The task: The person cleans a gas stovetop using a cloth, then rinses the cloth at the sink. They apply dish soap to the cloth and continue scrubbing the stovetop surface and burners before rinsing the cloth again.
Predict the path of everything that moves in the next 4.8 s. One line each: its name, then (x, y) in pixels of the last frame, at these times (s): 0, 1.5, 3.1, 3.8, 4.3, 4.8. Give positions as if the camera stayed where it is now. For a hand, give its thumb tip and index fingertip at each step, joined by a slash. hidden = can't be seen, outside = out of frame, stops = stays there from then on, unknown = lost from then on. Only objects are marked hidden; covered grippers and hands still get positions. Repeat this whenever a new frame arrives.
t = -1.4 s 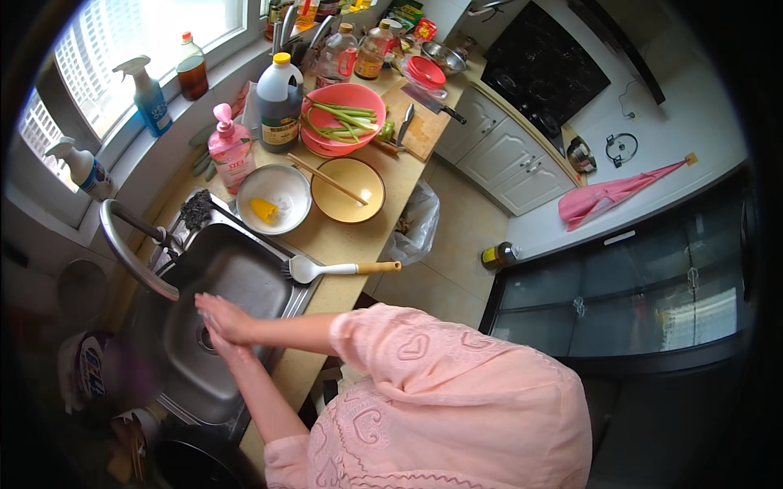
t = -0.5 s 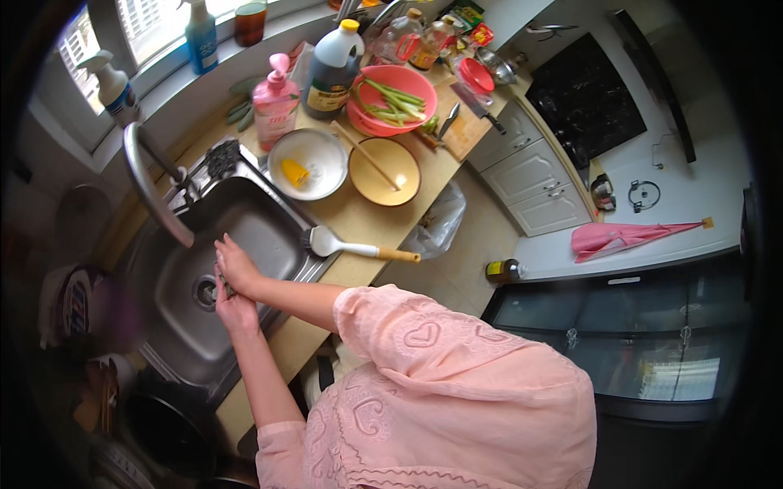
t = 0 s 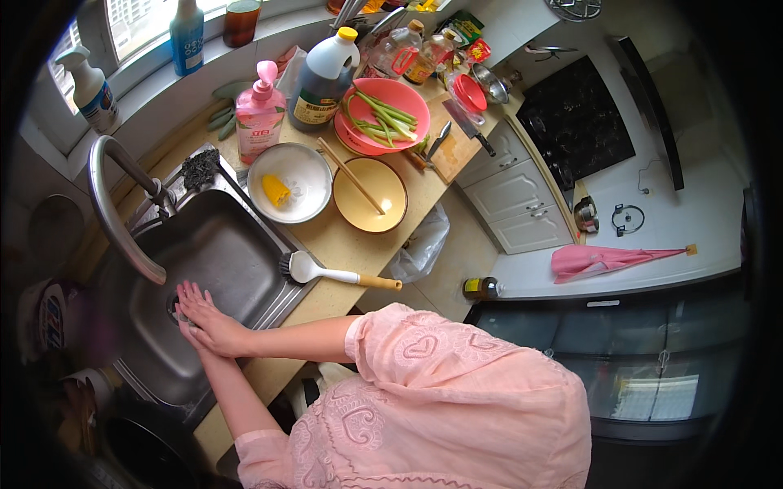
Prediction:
gray dishcloth: (185, 318) (186, 309) hidden (214, 310) (216, 294) (219, 290)
left hand: (182, 306)/(183, 283) (181, 307)/(190, 284) (202, 307)/(206, 290) (197, 300)/(203, 280) (210, 297)/(207, 287) (211, 292)/(214, 280)
right hand: (193, 315)/(185, 297) (195, 322)/(183, 302) (207, 306)/(196, 291) (207, 307)/(195, 288) (220, 290)/(219, 276) (214, 287)/(210, 272)

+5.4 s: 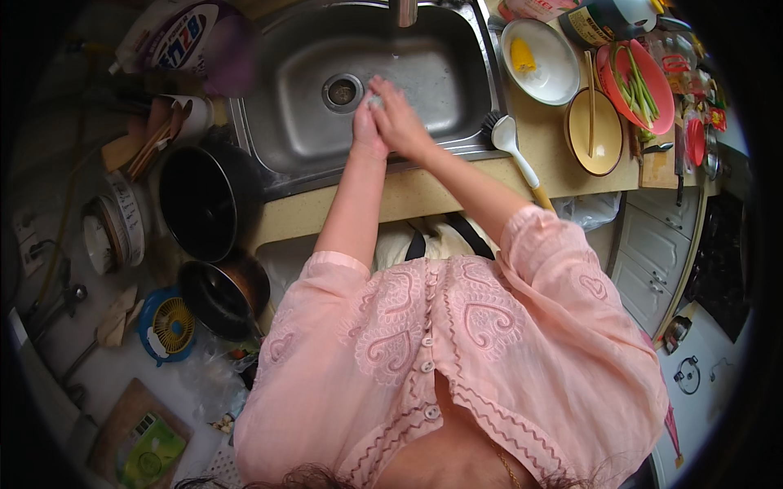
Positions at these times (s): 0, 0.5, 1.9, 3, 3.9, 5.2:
gray dishcloth: (376, 101) (374, 96) (399, 104) (400, 86) (403, 79) (407, 102)
left hand: (371, 91)/(384, 79) (373, 83)/(375, 79) (382, 94)/(390, 101) (376, 73)/(396, 69) (383, 74)/(399, 64) (388, 80)/(396, 90)
right hand: (377, 111)/(375, 86) (414, 103)/(413, 97) (407, 94)/(410, 86) outside (396, 51)/(403, 43) (404, 91)/(404, 89)

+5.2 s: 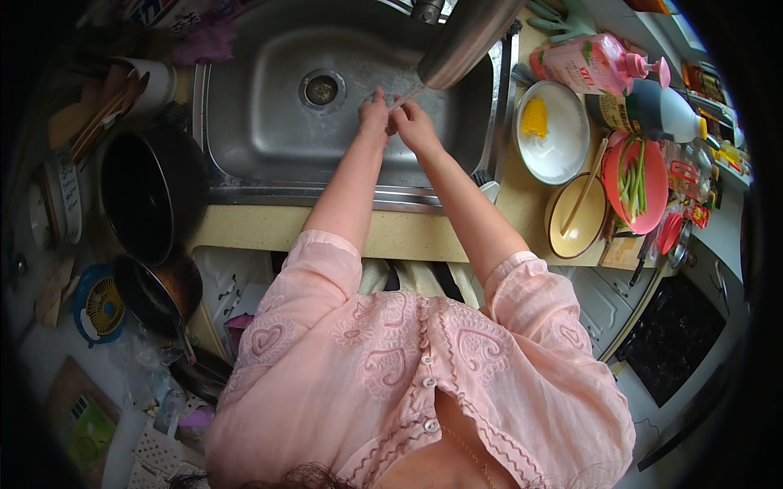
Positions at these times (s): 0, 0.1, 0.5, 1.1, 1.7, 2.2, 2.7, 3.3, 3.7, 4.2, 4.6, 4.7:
gray dishcloth: (390, 117) (387, 112) (391, 113) (373, 111) (396, 110) (400, 107) (390, 116) (391, 115) (396, 104) stops
left hand: (378, 87)/(383, 99) (369, 86)/(385, 102) (378, 97)/(388, 99) (373, 90)/(392, 93) (381, 90)/(400, 84) (398, 98)/(402, 95) (375, 93)/(396, 99) (379, 90)/(394, 98) (388, 96)/(401, 90) (389, 98)/(402, 91) (375, 93)/(383, 83) (372, 92)/(380, 83)
right hand: (391, 107)/(391, 103) (386, 107)/(389, 101) (396, 90)/(403, 94) (371, 107)/(381, 111) (399, 92)/(402, 87) (404, 99)/(400, 100) (393, 107)/(400, 113) (391, 96)/(403, 96) (392, 81)/(398, 79) (404, 86)/(409, 78) (396, 93)/(417, 87) (397, 98)/(414, 94)

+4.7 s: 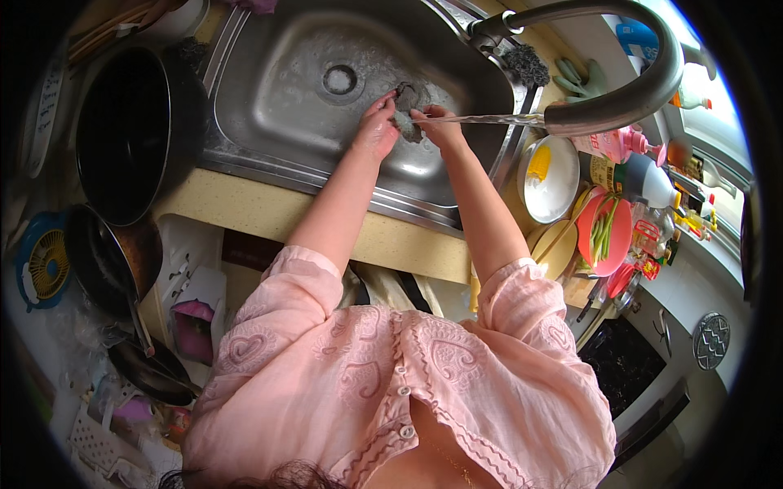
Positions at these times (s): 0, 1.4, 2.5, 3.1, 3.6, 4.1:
gray dishcloth: (409, 111) (399, 124) (417, 122) (411, 116) (395, 104) (398, 101)
left hand: (391, 98)/(399, 91) (397, 99)/(404, 105) (405, 96)/(413, 101) (383, 94)/(396, 95) (392, 97)/(410, 108) (391, 101)/(403, 104)
right hand: (411, 110)/(424, 110) (407, 110)/(412, 115) (417, 122)/(417, 105) (428, 111)/(431, 105) (391, 110)/(401, 115) (394, 112)/(402, 111)

